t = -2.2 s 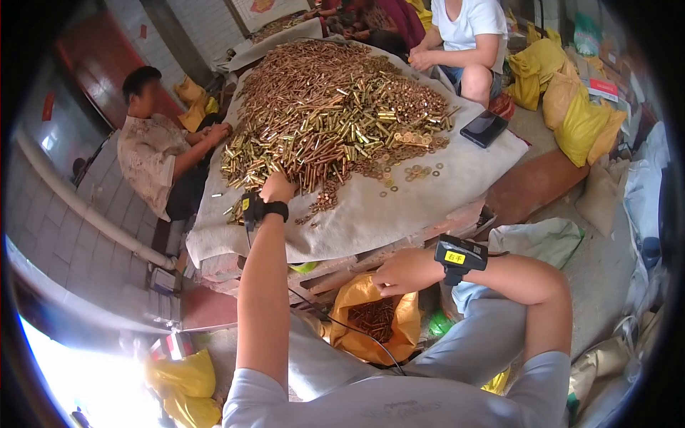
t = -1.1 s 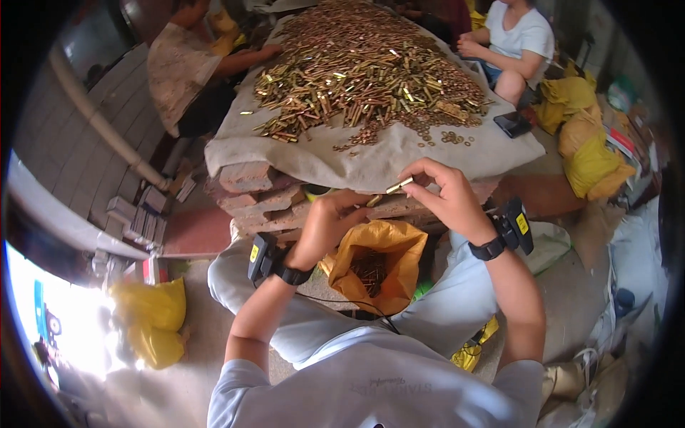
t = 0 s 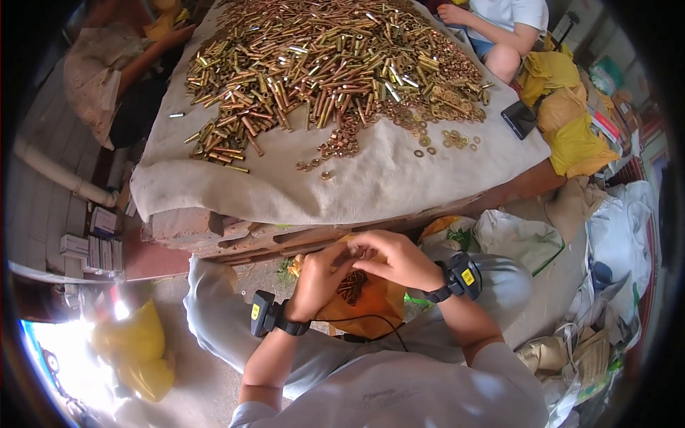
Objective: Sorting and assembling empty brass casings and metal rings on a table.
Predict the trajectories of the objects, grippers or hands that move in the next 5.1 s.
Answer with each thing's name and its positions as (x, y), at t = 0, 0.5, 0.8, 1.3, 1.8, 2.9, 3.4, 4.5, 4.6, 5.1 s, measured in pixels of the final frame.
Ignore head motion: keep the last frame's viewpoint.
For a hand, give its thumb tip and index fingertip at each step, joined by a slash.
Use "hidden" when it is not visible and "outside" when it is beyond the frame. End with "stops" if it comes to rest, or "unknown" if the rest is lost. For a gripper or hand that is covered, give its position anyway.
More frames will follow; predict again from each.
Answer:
brass sleeve: (360, 244) (353, 246) (353, 243) (342, 252) (338, 247) hidden hidden hidden hidden hidden
brass washer: hidden hidden (367, 230) (349, 247) (345, 241) hidden hidden hidden hidden hidden
small copper-colored nut: (326, 174) (326, 174) (326, 174) (326, 174) (348, 239) hidden hidden hidden hidden hidden
left hand: (353, 262)/(352, 246) (357, 253)/(353, 238) (357, 252)/(354, 236) (348, 258)/(343, 246) (342, 254)/(337, 239) (340, 262)/(342, 250) (339, 257)/(338, 246) (344, 259)/(336, 253) (336, 241)/(327, 238) (262, 137)/(244, 141)
right hand: (359, 261)/(355, 246) (421, 158)/(423, 152) (368, 237)/(364, 225) (349, 193)/(350, 179) (355, 243)/(346, 233) (355, 252)/(364, 246) (350, 259)/(356, 247) (370, 243)/(383, 247) (371, 242)/(383, 247) (377, 246)/(388, 246)

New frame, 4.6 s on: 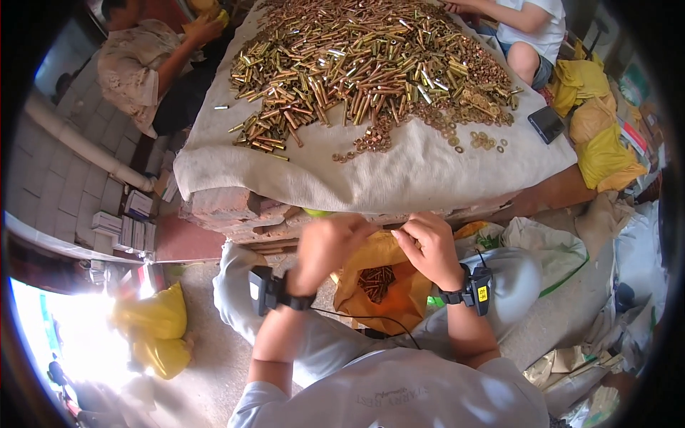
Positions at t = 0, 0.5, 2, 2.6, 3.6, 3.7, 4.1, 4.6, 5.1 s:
copper-colored metal bolt: hidden hidden (385, 217) (391, 235) (379, 230) stops
brass sleeve: hidden hidden (426, 206) (395, 230) (379, 233) stops
left hand: (365, 230)/(357, 227) (301, 131)/(285, 134) (386, 224)/(387, 217) (393, 244)/(396, 221) (385, 237)/(392, 228) stops
right hand: (398, 232)/(409, 237) (403, 236)/(414, 238) (421, 213)/(418, 204) (396, 238)/(396, 230) (388, 154)/(394, 142) (385, 154)/(390, 142) (437, 134)/(438, 127) (444, 133)/(446, 125) (451, 132)/(454, 125)

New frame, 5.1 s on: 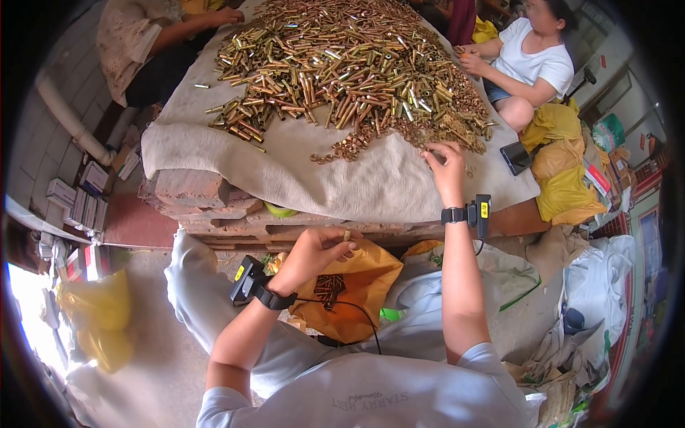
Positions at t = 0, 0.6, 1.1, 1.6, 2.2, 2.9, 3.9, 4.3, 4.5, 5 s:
copper-colored metal bolt: (347, 236) (345, 237) (345, 237) (347, 239) (347, 238) (343, 232) (345, 235) (350, 278) hidden hidden
brass sleeve: (347, 239) (345, 239) (344, 239) (345, 241) (343, 241) (341, 236) (343, 238) (350, 279) hidden hidden
brass washer: hidden (431, 151) (379, 186) (354, 235) (352, 236) (344, 230) (346, 232) hidden hidden hidden
left hand: (351, 245)/(358, 235) (350, 244)/(356, 236) (350, 246)/(356, 236) (349, 249)/(351, 235) (346, 249)/(349, 233) (343, 241)/(348, 230) (348, 246)/(347, 238) (335, 259)/(334, 249) (328, 180)/(323, 176) (341, 125)/(328, 112)
right hand: (426, 152)/(430, 146) (429, 152)/(432, 145) (386, 190)/(383, 180) (358, 242)/(354, 229) (353, 243)/(350, 228) (347, 238)/(345, 215) (352, 236)/(344, 228) (356, 264)/(349, 251) (353, 248)/(350, 240) (366, 151)/(366, 139)

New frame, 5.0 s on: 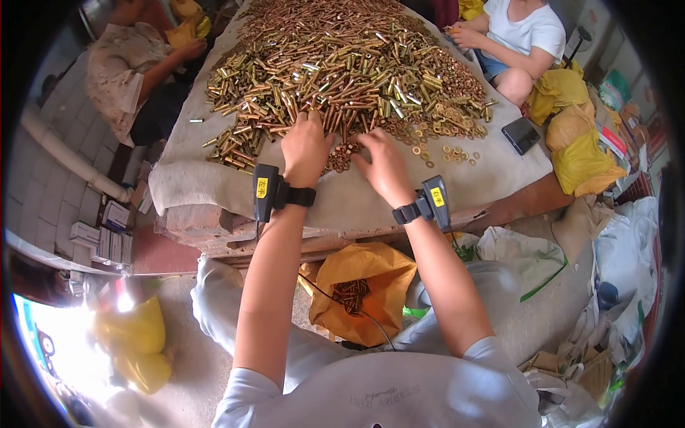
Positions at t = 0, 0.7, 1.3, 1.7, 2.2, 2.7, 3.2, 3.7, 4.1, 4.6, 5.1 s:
copper-colored metal bolt: hidden (308, 144) (326, 199) (335, 202) (335, 200) (346, 210) (342, 222) (346, 226) stops
brass sleeve: hidden hidden (394, 104) (399, 121) (356, 187) (360, 197) (341, 227) (345, 229) stops
brass washer: hidden hidden hidden hidden hidden hidden hidden hidden hidden (427, 152) (361, 198)
left hand: (331, 135)/(315, 124) (297, 152)/(296, 152) (319, 215)/(329, 222) (325, 219)/(335, 216) (325, 215)/(335, 208) (329, 222)/(338, 215) (348, 234)/(353, 228) stops
right hand: (358, 156)/(356, 144) (415, 137)/(409, 133) (384, 110)/(396, 108) (395, 118)/(391, 119) (366, 187)/(357, 184) (369, 189)/(360, 189) (345, 224)/(334, 212) (429, 143)/(424, 136) (437, 144)/(436, 138) (429, 158)/(429, 149) (369, 199)/(361, 192)

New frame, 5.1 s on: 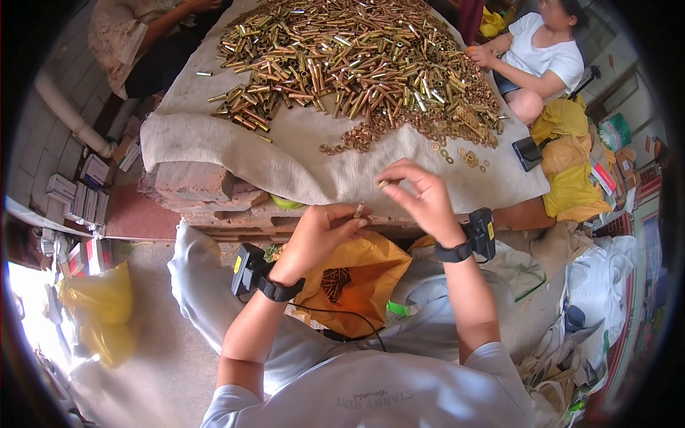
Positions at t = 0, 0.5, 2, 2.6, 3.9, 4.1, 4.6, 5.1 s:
copper-colored metal bolt: (360, 211) (359, 210) (370, 211) (366, 211) (332, 186) (360, 218) (357, 262) hidden
brass sleeve: (359, 214) (357, 214) hidden (361, 215) (330, 192) (358, 222) (354, 264) hidden
brass washer: (382, 184) (363, 207) (373, 209) (369, 209) (333, 183) (362, 216) (361, 261) hidden
small copper-colored nut: hidden hidden (376, 207) (371, 207) (333, 180) (363, 213) (362, 259) hidden
left hand: (361, 220)/(366, 214) (359, 224)/(359, 212) (368, 228)/(370, 218) (363, 228)/(363, 216) (339, 204)/(343, 195) (358, 229)/(357, 222) (355, 272)/(353, 267) (327, 277)/(326, 271)
right hand: (390, 186)/(383, 178) (371, 213)/(364, 200) (362, 216)/(365, 203) (366, 216)/(366, 197) (389, 209)/(380, 204) (408, 265)/(404, 266) (608, 254)/(601, 259) (549, 311)/(540, 309)

